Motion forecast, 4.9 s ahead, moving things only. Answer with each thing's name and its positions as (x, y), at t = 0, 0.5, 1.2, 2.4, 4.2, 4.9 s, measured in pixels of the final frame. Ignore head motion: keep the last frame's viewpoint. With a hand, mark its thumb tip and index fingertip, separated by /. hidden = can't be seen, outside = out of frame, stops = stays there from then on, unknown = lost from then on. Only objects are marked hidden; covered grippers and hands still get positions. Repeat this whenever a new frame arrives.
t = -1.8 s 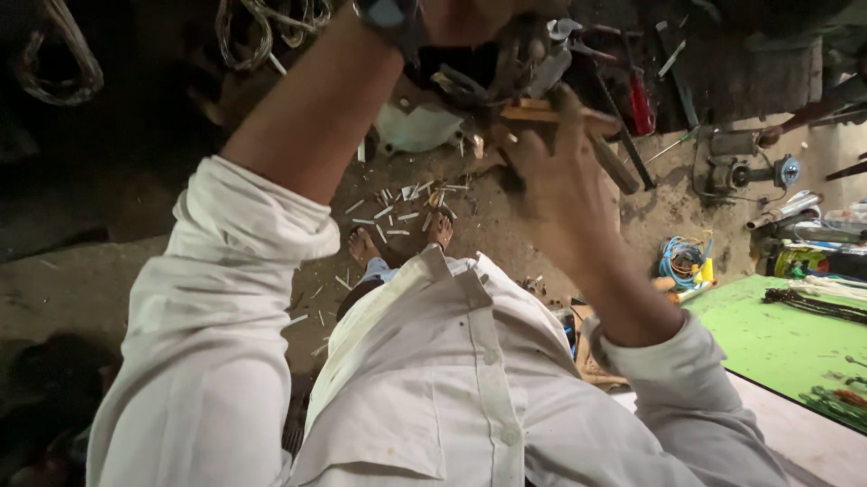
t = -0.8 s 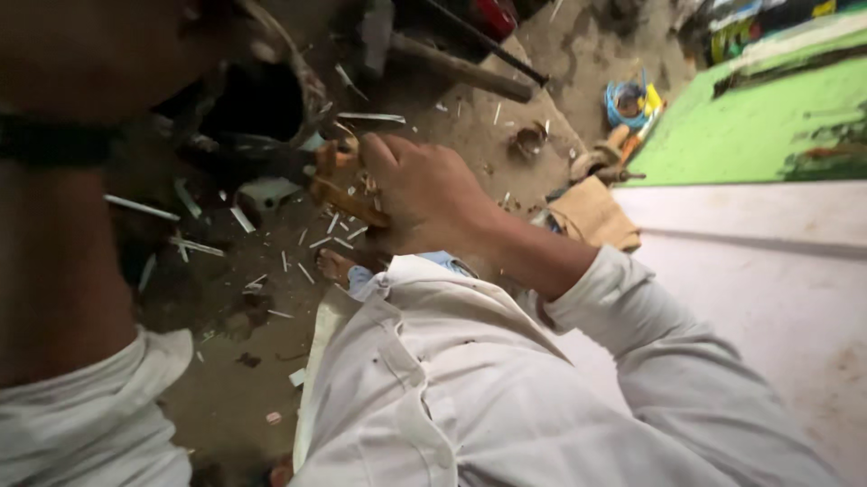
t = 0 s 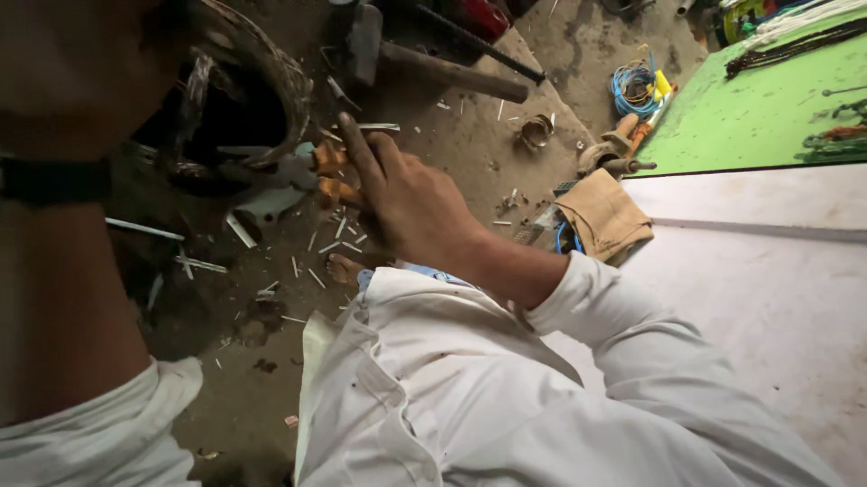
yellow-handled pliers: (329, 173) (307, 175) (315, 206) (318, 196) (259, 68) (495, 93)
copper wire coil: (288, 88) (293, 109) (259, 47) (247, 34) hidden outside
right hand: (362, 231)/(361, 125) (341, 213)/(333, 129) (304, 228)/(311, 151) (324, 231)/(315, 160) (293, 123)/(309, 91) (507, 131)/(500, 110)

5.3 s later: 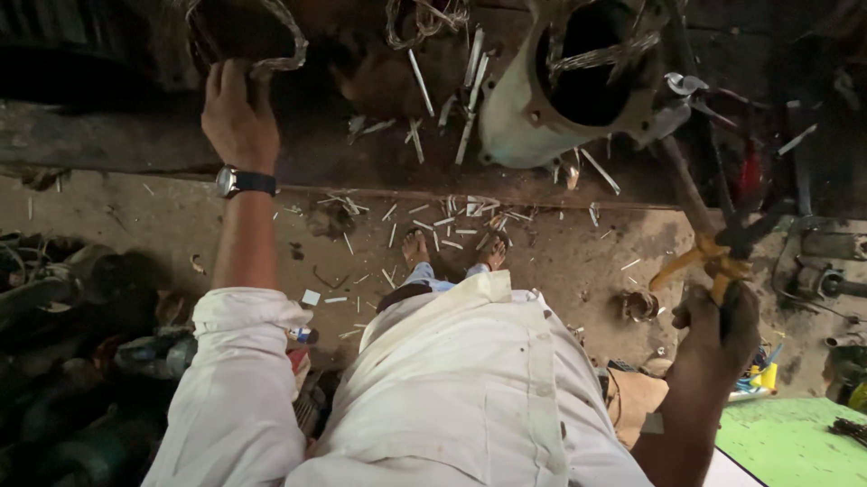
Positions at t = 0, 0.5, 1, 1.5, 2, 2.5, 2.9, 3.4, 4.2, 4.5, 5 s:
yellow-handled pliers: (718, 254) (710, 248) (717, 217) (766, 189) (783, 153) (753, 175) (733, 202) (742, 182) (630, 132) (642, 127) (624, 125)
copper wire coil: (257, 34) (259, 71) (267, 70) (263, 112) stops
copper wire coil: (603, 57) (603, 57) (603, 57) (603, 57) (603, 57) (603, 57) (603, 57) (603, 57) (643, 71) (651, 67) (595, 79)
tangled wire bundle: (427, 20) (427, 20) (427, 20) (427, 20) outside outside outside (443, 15) stops
left hand: (260, 70)/(246, 66) (265, 102)/(242, 73) (279, 123)/(240, 87) (350, 67)/(320, 33) outside outside outside (380, 34)/(320, 27) (638, 85)/(605, 97) (647, 93)/(631, 67) (750, 197)/(720, 167)
right hand: (700, 292)/(710, 275) (699, 285)/(698, 269) (710, 252)/(711, 238) (763, 217)/(758, 208) (788, 189)/(786, 178) (754, 208)/(750, 199) (731, 234)/(728, 233) (742, 227)/(737, 212) (661, 196)/(653, 170) (702, 160)/(625, 137) (659, 178)/(601, 163)

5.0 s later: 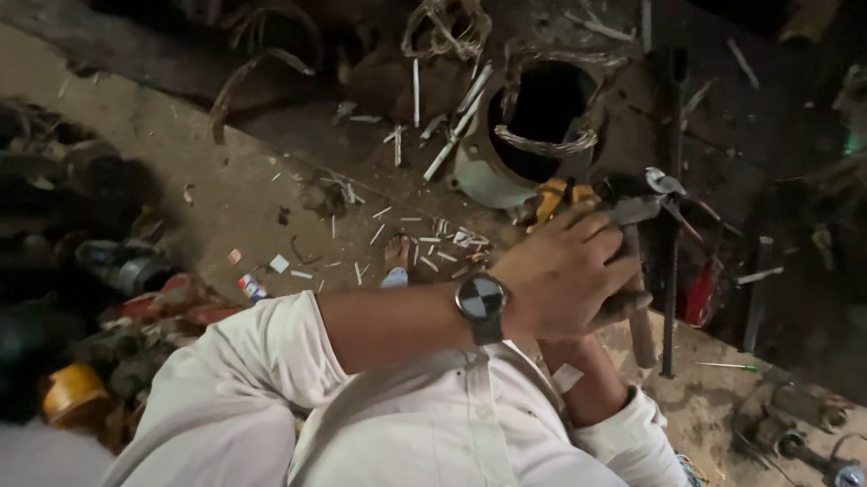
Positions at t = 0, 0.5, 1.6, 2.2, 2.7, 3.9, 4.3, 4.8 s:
yellow-handled pliers: (559, 196) (533, 213) (553, 219) (526, 246) (516, 253) (560, 327) (535, 250) (507, 215)
copper wire coil: (549, 145) (508, 159) (481, 125) (470, 132) (460, 127) (581, 168) (584, 179) (558, 196)
left hand: (638, 304)/(625, 266) (543, 307)/(571, 280) (572, 165)/(548, 162) (551, 192)/(515, 192) (512, 201)/(487, 191) (543, 203)/(529, 188) (572, 168)/(583, 158) (501, 164)/(525, 168)
right hand: (581, 259)/(539, 227) (538, 217)/(505, 197) (551, 263)/(537, 245) (535, 286)/(509, 252) (473, 288)/(476, 255) (517, 373)/(547, 337) (486, 299)/(523, 273) (470, 261)/(506, 241)

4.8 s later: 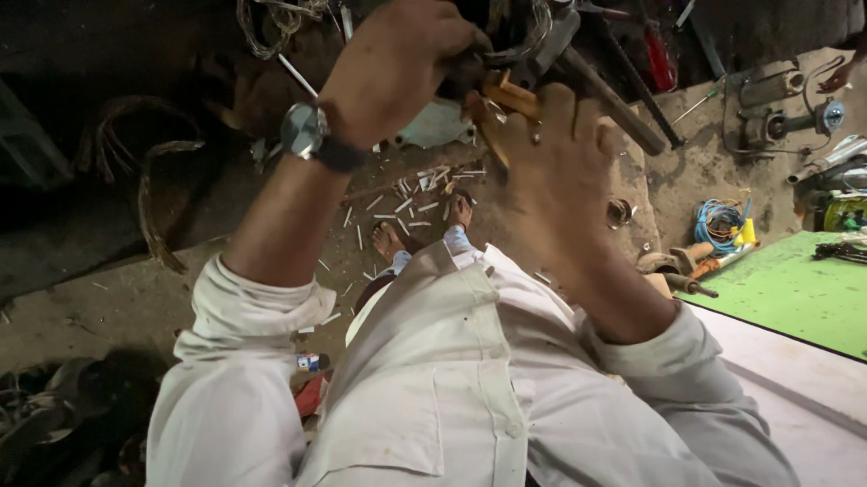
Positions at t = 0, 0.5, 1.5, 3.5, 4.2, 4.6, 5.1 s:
yellow-handled pliers: (490, 97) (489, 116) (492, 109) (632, 107) (510, 122) (499, 120) (573, 35)
copper wire coil: (526, 41) (522, 54) (579, 35) (156, 147) (132, 72) stops
left hand: (451, 57)/(475, 43) (453, 97)/(468, 62) (481, 61)/(485, 22) (136, 151)/(144, 141) outside (412, 6)/outside outside
right hand: (489, 163)/(508, 119) (497, 188)/(538, 119) (486, 187)/(541, 124) (625, 138)/(616, 130) (537, 163)/(530, 146) (545, 177)/(530, 151) (596, 118)/(590, 65)

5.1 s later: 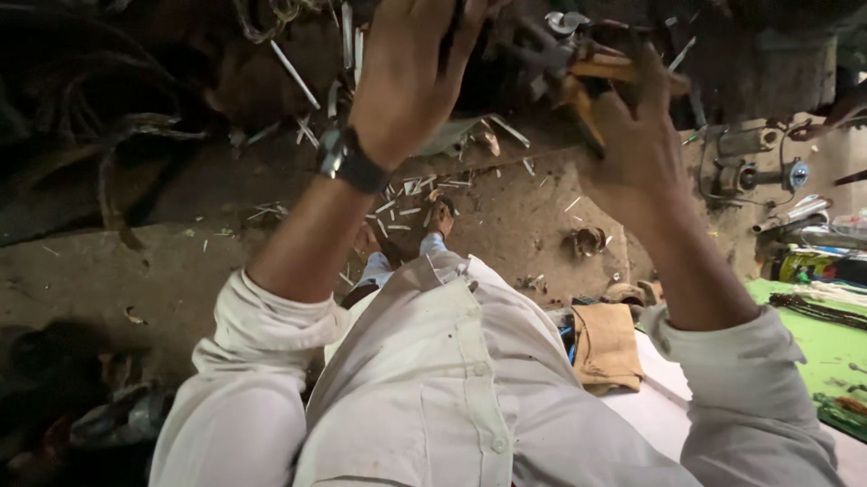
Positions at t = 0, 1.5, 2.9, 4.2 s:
yellow-handled pliers: (580, 74) (590, 22) (545, 53) (547, 47)
copper wire coil: hidden (510, 17) (530, 3) (500, 39)
left hand: (473, 17)/outside (505, 2)/outside (541, 29)/(515, 15) (532, 43)/(482, 68)
right hand: (592, 161)/(592, 106) (612, 62)/outside (534, 69)/(544, 16) (540, 70)/(560, 23)

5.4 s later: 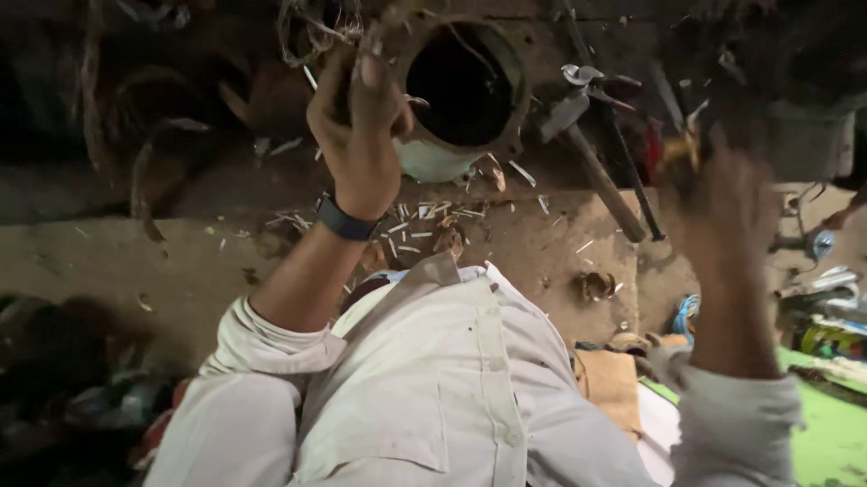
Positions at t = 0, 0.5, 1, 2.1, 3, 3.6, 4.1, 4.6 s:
yellow-handled pliers: (681, 146) (590, 251) (544, 161) hidden (620, 88) (669, 160) (695, 231) (632, 169)
copper wire coil: (379, 68) (333, 70) (208, 116) (208, 116) (208, 116) (208, 116) hidden hidden
copper wire coil: (477, 61) (477, 61) hidden (574, 133) hidden hidden outside hidden
left hand: (377, 70)/(385, 44) (316, 64)/(340, 88) unknown
right hand: (660, 175)/(704, 151) (581, 279)/(614, 278) (545, 214)/(569, 181) (478, 204)/(531, 170) (609, 115)/(672, 48) (659, 190)/(691, 170) (682, 252)/(686, 246) (627, 190)/(642, 184)

